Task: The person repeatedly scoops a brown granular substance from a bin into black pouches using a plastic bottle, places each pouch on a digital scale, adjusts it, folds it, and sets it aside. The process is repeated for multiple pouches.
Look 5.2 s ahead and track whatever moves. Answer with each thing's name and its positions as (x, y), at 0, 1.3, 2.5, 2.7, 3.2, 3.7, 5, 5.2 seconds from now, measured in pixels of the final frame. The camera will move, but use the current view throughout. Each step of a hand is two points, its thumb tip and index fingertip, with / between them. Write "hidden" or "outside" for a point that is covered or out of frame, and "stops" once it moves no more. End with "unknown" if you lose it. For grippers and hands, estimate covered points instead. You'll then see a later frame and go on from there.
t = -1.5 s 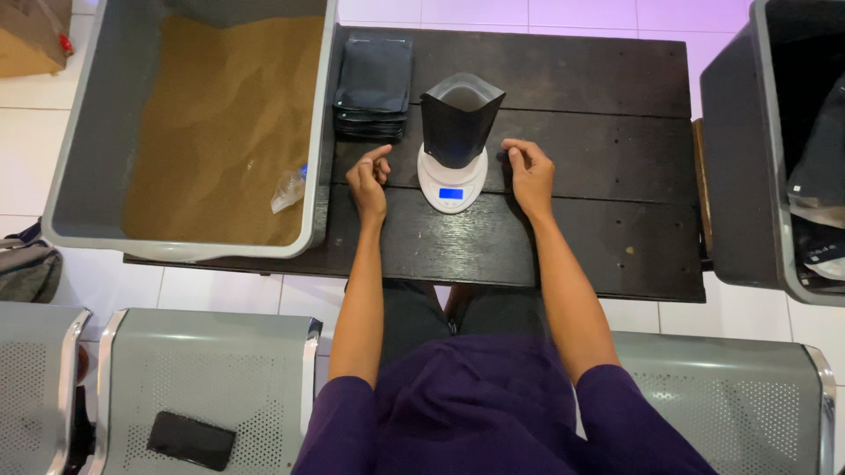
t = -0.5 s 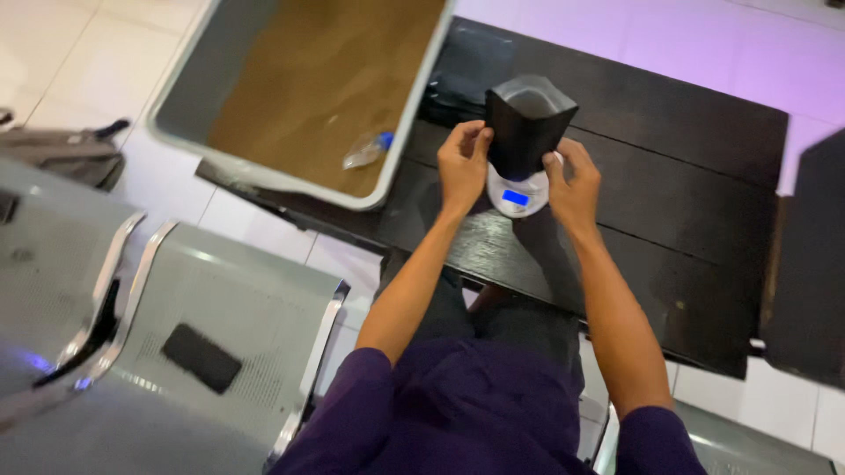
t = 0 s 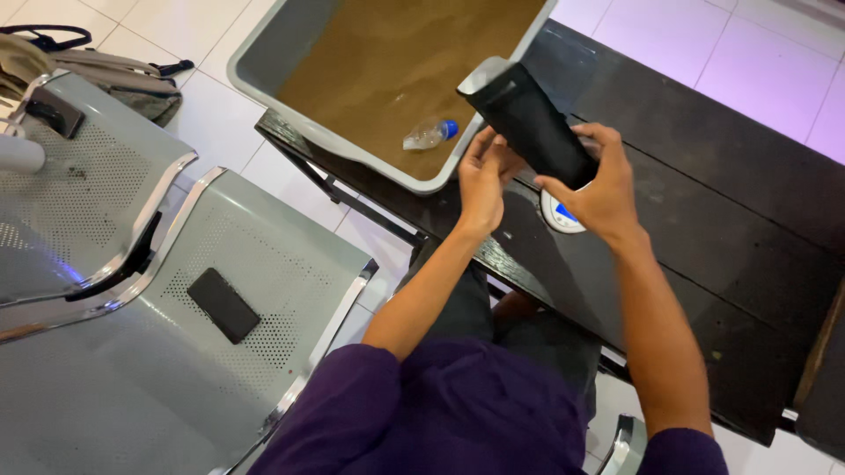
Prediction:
black stand-up pouch: (528, 121) (523, 111) (624, 160) (624, 160) (624, 160) (625, 154) (507, 89) (505, 88)
left hand: (502, 137)/(502, 126) (499, 135)/(496, 123) (541, 145)/(552, 144) (546, 151)/(555, 149) (549, 153)/(558, 146) (593, 153)/(599, 142) (498, 115)/(509, 113) (496, 113)/(512, 107)
right hand: (538, 179)/(582, 125) (537, 164)/(573, 130) (670, 199)/(670, 187) (664, 201)/(664, 191) (650, 200)/(652, 191) (630, 179)/(638, 171) (546, 126)/(540, 57) (546, 125)/(536, 55)

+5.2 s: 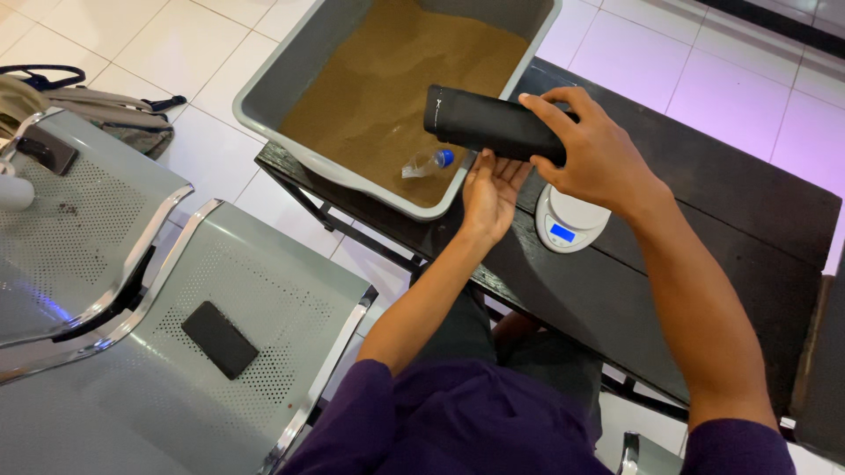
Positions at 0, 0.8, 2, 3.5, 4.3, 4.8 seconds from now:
black stand-up pouch: (496, 125) (504, 122) (608, 184) (608, 184) (553, 135) (490, 129)
left hand: (487, 147)/(502, 142) (486, 149)/(497, 142) (529, 165)/(548, 157) (551, 177)/(556, 159) (523, 161)/(523, 155) (483, 155)/(492, 138)
right hand: (537, 158)/(525, 98) (531, 170)/(554, 121) (661, 222)/(647, 208) (632, 218)/(639, 204) (561, 191)/(616, 129) (536, 167)/(521, 97)

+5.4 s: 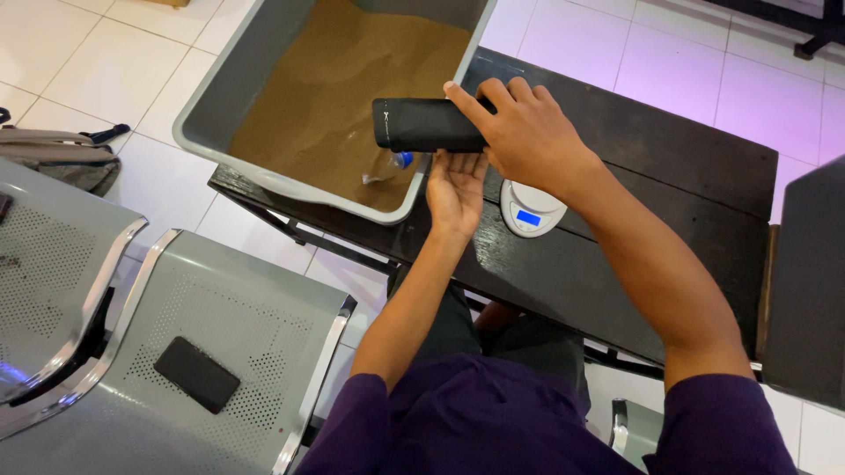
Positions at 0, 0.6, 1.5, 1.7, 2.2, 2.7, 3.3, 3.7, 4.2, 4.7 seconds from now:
black stand-up pouch: (433, 125) (454, 122) (573, 158) stops
left hand: (441, 147)/(451, 132) (441, 148)/(448, 140) (548, 151)/(556, 142) (518, 154)/(526, 137) (490, 151)/(502, 141) (492, 151)/(504, 142) stops
right hand: (493, 143)/(452, 87) (481, 175)/(497, 114) (556, 191)/(593, 164) (605, 182)/(616, 161) (612, 185)/(604, 174) (607, 185)/(601, 178) (606, 187)/(602, 179) stops

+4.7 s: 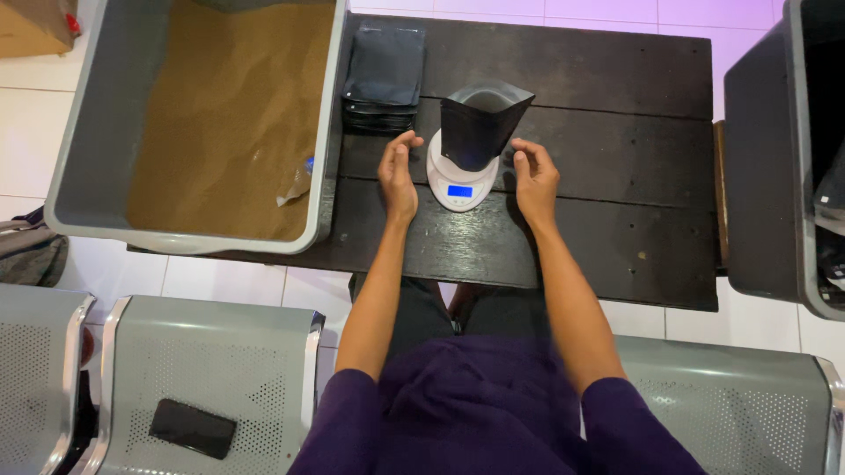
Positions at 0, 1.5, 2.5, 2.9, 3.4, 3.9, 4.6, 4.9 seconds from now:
black stand-up pouch: (479, 128) (477, 187) (480, 206) (477, 205) (475, 198) (468, 189) (512, 131) (648, 96)
left hand: (401, 145)/(411, 131) (476, 177)/(467, 164) (490, 180)/(483, 178) (471, 176)/(474, 172) (457, 171)/(470, 163) (445, 163)/(458, 163) (489, 120)/(489, 125) (636, 98)/(622, 60)
right hand: (519, 151)/(513, 143) (483, 184)/(496, 155) (487, 178)/(493, 178) (487, 174)/(493, 173) (500, 168)/(498, 165) (494, 163)/(494, 163) (480, 193)/(542, 115) (595, 156)/(690, 85)

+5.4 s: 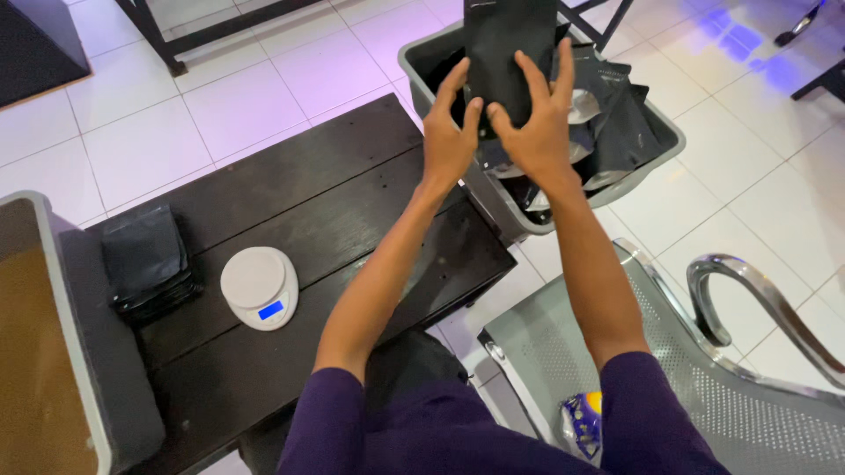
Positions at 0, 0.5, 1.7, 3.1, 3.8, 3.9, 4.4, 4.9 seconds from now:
black stand-up pouch: (510, 55) (537, 76) hidden hidden hidden hidden hidden hidden
black stand-up pouch: (143, 248) (143, 248) (112, 257) (121, 271) (65, 282) (75, 268) (97, 267) (53, 253)
left hand: (477, 98)/(465, 60) (488, 94)/(489, 82) (134, 368)/(138, 353) (147, 300)/(126, 278) (131, 293)/(108, 279) (143, 288)/(108, 278) (126, 295)/(69, 275) (152, 274)/(129, 246)
right hand: (493, 103)/(517, 55) (489, 76)/(515, 75) (129, 293)/(134, 284) (143, 331)/(120, 281) (137, 289)/(118, 281) (131, 290)/(120, 286) (153, 259)/(142, 263) (172, 287)/(123, 279)

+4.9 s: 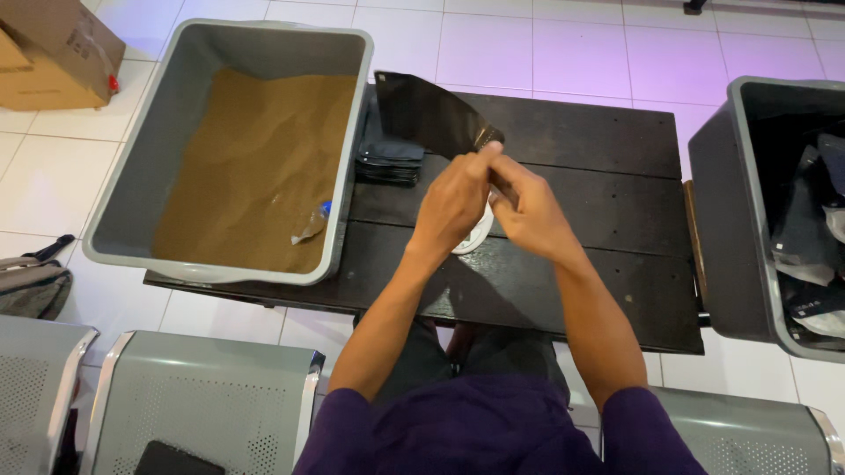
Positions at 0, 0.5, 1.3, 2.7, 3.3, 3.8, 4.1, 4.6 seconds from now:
black stand-up pouch: (433, 116) (485, 144) (493, 179) (192, 172) (196, 167) (195, 172) (200, 177) (226, 181)
cut plastic bottle scoop with blue cap: (312, 224) (312, 224) (312, 224) (312, 224) (290, 135) (289, 223) (283, 158) (219, 139)
left hand: (482, 175)/(493, 145) (422, 138)/(383, 104) (431, 183)/(416, 184) (230, 170)/(133, 143) (242, 170)/(138, 142) (242, 172)/(136, 143) (251, 177)/(148, 143) (272, 188)/(191, 145)
right hand: (489, 195)/(469, 168) (506, 194)/(495, 159) (547, 210)/(534, 204) (316, 201)/(312, 194) (318, 112)/(313, 111) (313, 224)/(296, 228) (322, 160)/(308, 160) (276, 120)/(241, 110)

